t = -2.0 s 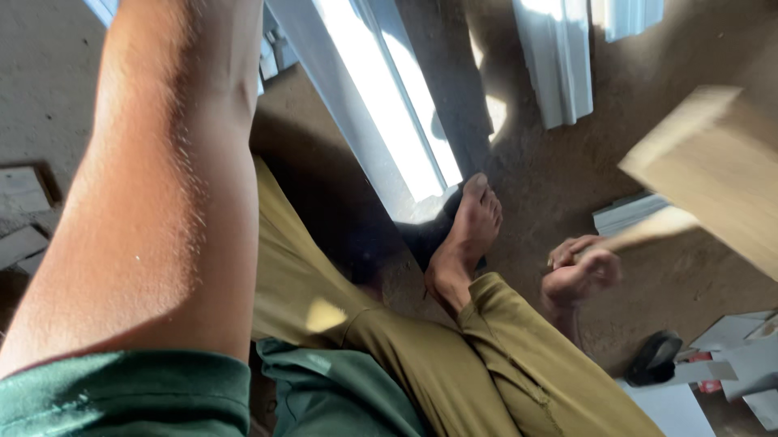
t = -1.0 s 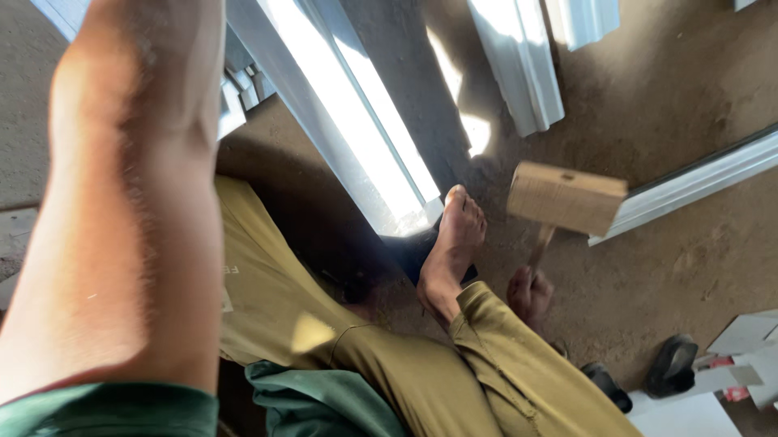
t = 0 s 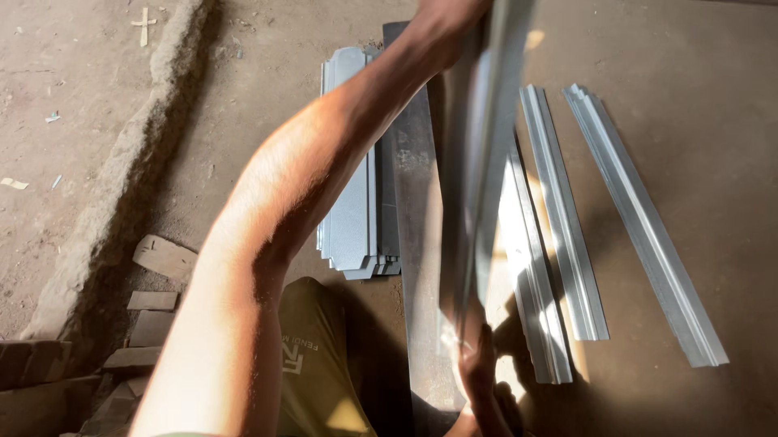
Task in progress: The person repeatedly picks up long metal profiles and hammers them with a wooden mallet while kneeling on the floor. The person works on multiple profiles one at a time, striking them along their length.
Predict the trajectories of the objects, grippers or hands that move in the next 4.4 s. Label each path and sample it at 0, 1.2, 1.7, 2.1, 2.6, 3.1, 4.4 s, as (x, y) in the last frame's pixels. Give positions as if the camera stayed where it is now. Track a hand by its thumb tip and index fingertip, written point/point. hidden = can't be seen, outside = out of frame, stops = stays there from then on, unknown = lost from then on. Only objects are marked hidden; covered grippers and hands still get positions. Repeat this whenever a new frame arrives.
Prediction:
wooden mallet: outside outside outside outside (558, 435) outside (524, 204)
long ribbed metal profile: (486, 146) (431, 229) (433, 267) (436, 277) (438, 273) (439, 280) (431, 219)
right hand: (450, 327)/(477, 306) (440, 376)/(466, 370) (475, 409)/(486, 404) (472, 427)/(475, 428) outside outside (520, 264)/(503, 273)

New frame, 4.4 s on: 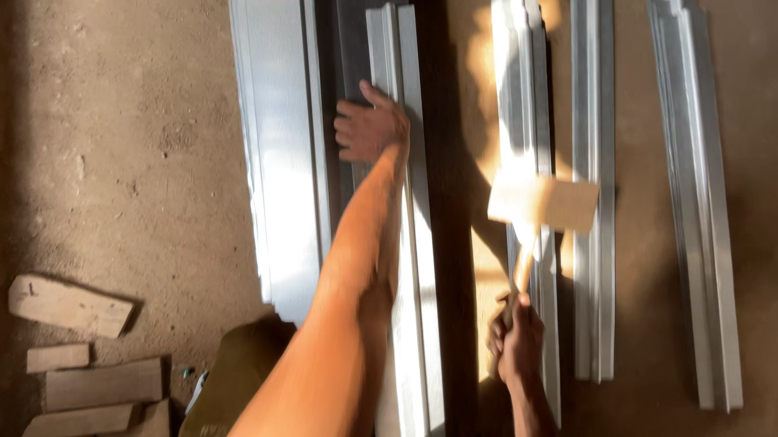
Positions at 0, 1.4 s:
wooden mallet: (542, 204) (637, 51)
long ribbed metal profile: (410, 218) (409, 183)
left hand: (366, 79)/(345, 105) (368, 98)/(351, 130)
right hand: (524, 298)/(499, 300) (535, 113)/(510, 140)

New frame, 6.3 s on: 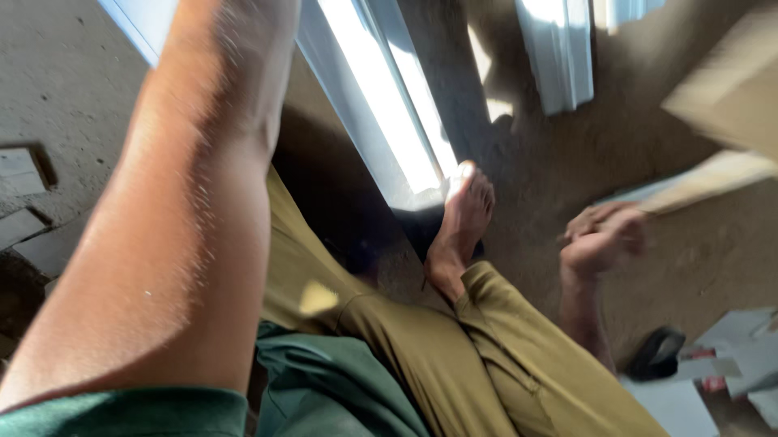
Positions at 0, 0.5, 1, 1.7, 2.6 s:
wooden mallet: (732, 97) (763, 223) (590, 155) stops
long ribbed metal profile: (632, 12) (632, 12) (632, 12) (632, 12) outside
right hand: (636, 224)/(591, 220) (597, 242)/(571, 237) (523, 217)/(555, 203) (515, 17)/outside outside

